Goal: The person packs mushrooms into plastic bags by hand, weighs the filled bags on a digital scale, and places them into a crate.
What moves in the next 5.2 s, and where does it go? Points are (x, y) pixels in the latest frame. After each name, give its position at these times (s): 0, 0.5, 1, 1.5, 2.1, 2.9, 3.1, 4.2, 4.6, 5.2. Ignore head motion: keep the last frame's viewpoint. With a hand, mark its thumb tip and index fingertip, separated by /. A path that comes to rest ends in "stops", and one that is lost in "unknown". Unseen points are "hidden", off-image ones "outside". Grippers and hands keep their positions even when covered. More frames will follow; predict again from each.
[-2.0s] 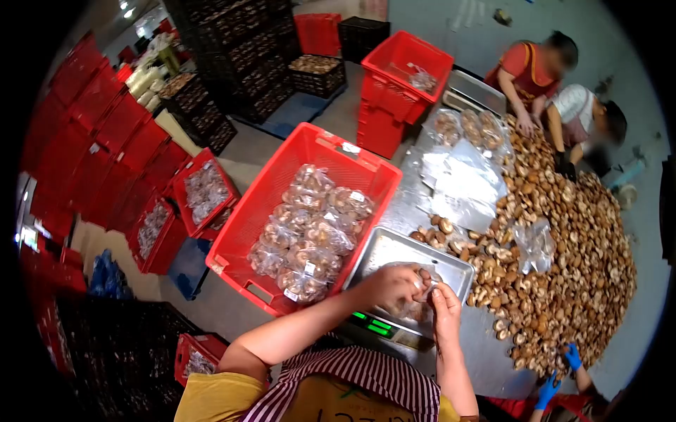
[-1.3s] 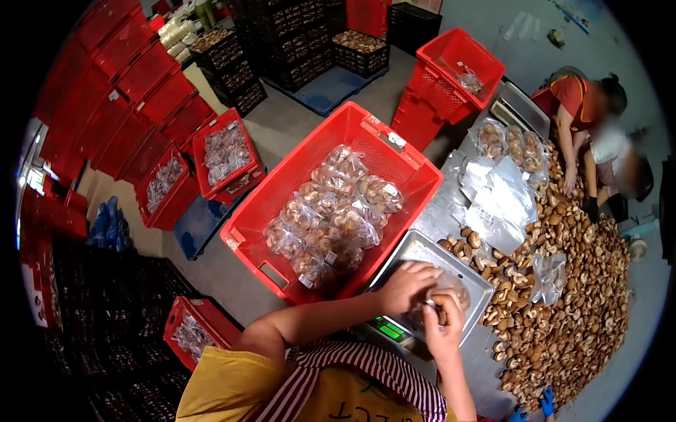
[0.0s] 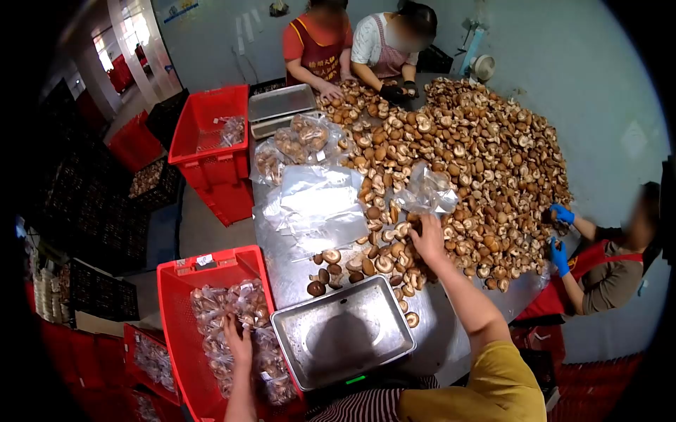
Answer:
clear plastic bag: (426, 192) (420, 220) (434, 308) (424, 320) (467, 321) (472, 330) (476, 325) (483, 322) (481, 303) (461, 273)
left hand: (246, 330)/(232, 316) (367, 336)/(368, 321) (427, 311)/(432, 307) (412, 343)/(415, 333) (474, 328)/(469, 326) (463, 328)/(460, 315) (464, 328)/(467, 321) (456, 307)/(468, 304) (456, 291)/(467, 289) (447, 248)/(450, 255)
right hand: (412, 233)/(420, 219) (441, 237)/(442, 235) (472, 308)/(471, 302) (459, 302)/(449, 310) (475, 321)/(470, 321) (486, 318)/(485, 316) (501, 304)/(501, 299) (523, 310)/(515, 309) (520, 276)/(513, 275) (499, 242)/(490, 244)

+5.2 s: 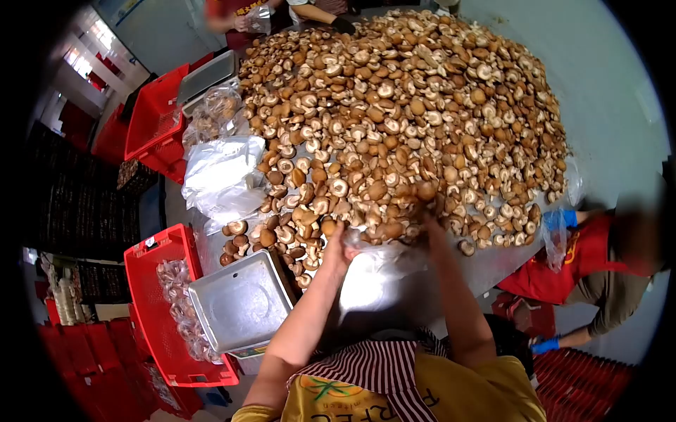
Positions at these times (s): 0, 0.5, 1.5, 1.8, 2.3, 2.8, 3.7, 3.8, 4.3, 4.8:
clear plastic bag: (382, 246) (378, 248) (370, 289) (366, 297) (364, 301) (361, 303) (359, 307) (359, 306) (362, 302) (307, 312)
left hand: (345, 220)/(357, 226) (353, 203)/(359, 211) (322, 300)/(328, 298) (316, 317)/(322, 311) (333, 317)/(339, 304) (324, 313)/(326, 295) (325, 323)/(321, 302) (324, 324)/(319, 303) (329, 318)/(324, 295) (248, 365)/(244, 340)
right hand: (430, 212)/(421, 212) (402, 205)/(406, 205) (418, 281)/(410, 276) (435, 292)/(426, 291) (384, 230)/(390, 215) (371, 248)/(377, 237) (374, 223)/(375, 215) (371, 221)/(375, 215) (384, 301)/(384, 288) (345, 319)/(343, 318)

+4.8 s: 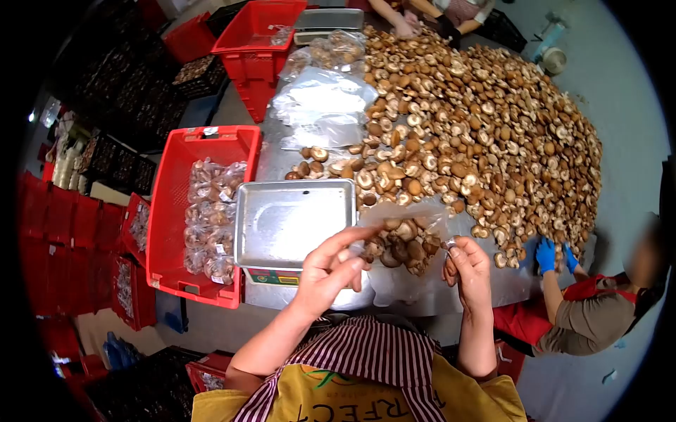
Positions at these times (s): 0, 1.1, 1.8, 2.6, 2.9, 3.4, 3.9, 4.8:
clear plastic bag: (402, 239) (297, 229) (297, 229) (297, 229) (295, 230) (309, 225) (289, 239) (293, 243)
brown shiitake mushroom: hidden hidden (418, 225) (368, 268) (291, 249) hidden hidden hidden
left hand: (358, 261)/(367, 231) (227, 250)/(225, 226) (238, 258)/(231, 244) (237, 260)/(241, 247) (243, 261)/(240, 240) (249, 240)/(252, 240) (243, 230)/(252, 226) (273, 219)/(275, 212)
right hand: (452, 248)/(448, 248) (303, 248)/(298, 237) (421, 237)/(421, 228) (381, 272)/(372, 255) (293, 263)/(295, 236) (337, 224)/(353, 213) (287, 241)/(286, 239) (297, 228)/(299, 230)

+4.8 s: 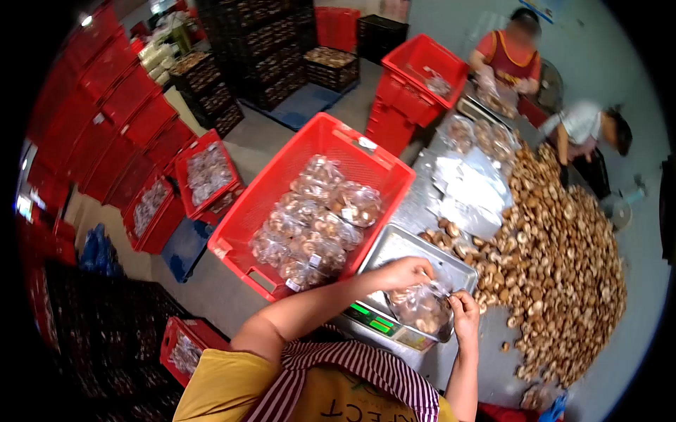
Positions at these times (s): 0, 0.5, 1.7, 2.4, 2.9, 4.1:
clear plastic bag: (421, 304) (415, 288) (416, 303) (326, 174) stops
left hand: (425, 280)/(429, 275) (426, 252)/(420, 255) (415, 284)/(424, 273) (347, 164)/(338, 162) (333, 223)/(321, 219) (350, 235)/(352, 225)
right hand: (449, 300)/(449, 302) (426, 310)/(429, 309) (427, 289)/(425, 287) (452, 289)/(450, 284) (441, 286)/(439, 283) (503, 218)/(503, 218)

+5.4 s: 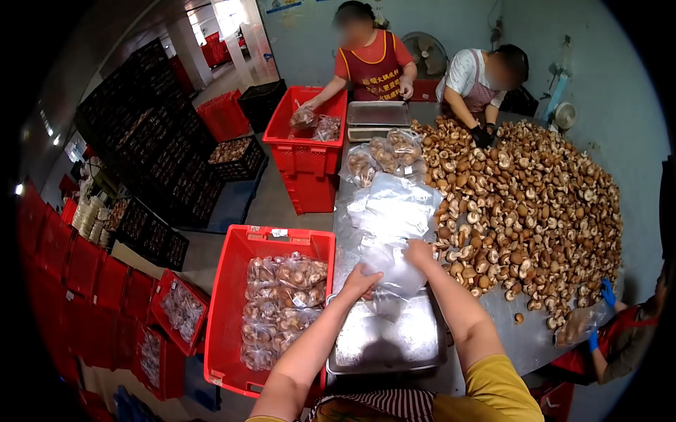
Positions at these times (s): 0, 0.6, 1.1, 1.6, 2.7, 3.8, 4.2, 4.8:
bunch of empty plastic bags: (391, 264) (383, 244) (395, 253) (480, 230) (484, 334) stops
clear plastic bag: hidden (362, 238) (326, 311) (299, 352) (425, 364) (506, 340) (503, 348) (504, 352)
left hand: (380, 273)/(363, 268) (381, 268)/(375, 277) (306, 310)/(310, 314) (284, 349)/(288, 356) (415, 362)/(410, 369) (494, 358)/(494, 353) (498, 354)/(496, 350) (494, 363)/(494, 358)
right hand: (405, 253)/(409, 240) (390, 230)/(388, 221) (422, 233)/(422, 224) (511, 227)/(510, 223) (469, 382)/(471, 381) (517, 330)/(506, 333) (511, 334)/(506, 338) (514, 336)/(507, 338)

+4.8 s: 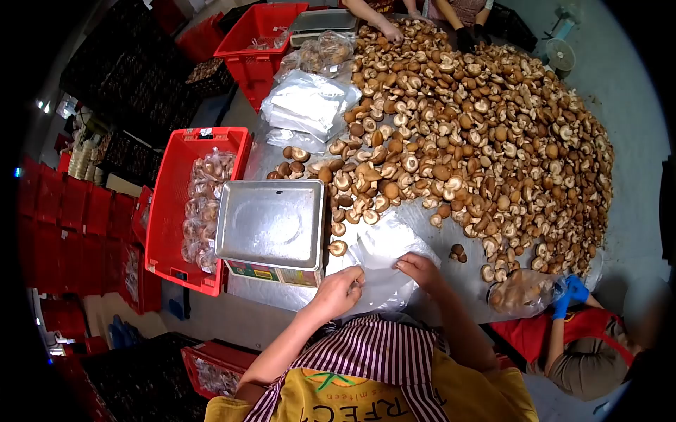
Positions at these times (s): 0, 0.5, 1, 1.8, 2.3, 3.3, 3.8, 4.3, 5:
clear plastic bag: (378, 281) (372, 286) (376, 293) (467, 278) (480, 302) (427, 293) (407, 284) (421, 279) (416, 278)
left hand: (356, 289)/(358, 281) (345, 290)/(347, 283) (355, 287)/(352, 275) (367, 273)/(366, 271) (393, 298)/(402, 291) (408, 279)/(418, 271) (390, 255)/(392, 255) (408, 254)/(411, 248) (395, 258)/(400, 251)
right hand: (400, 265)/(394, 265) (389, 279)/(381, 281) (395, 281)/(394, 284) (515, 270)/(509, 271) (529, 289)/(524, 291) (448, 286)/(454, 276) (462, 219)/(468, 211) (431, 212)/(442, 191) (421, 188)/(428, 172)

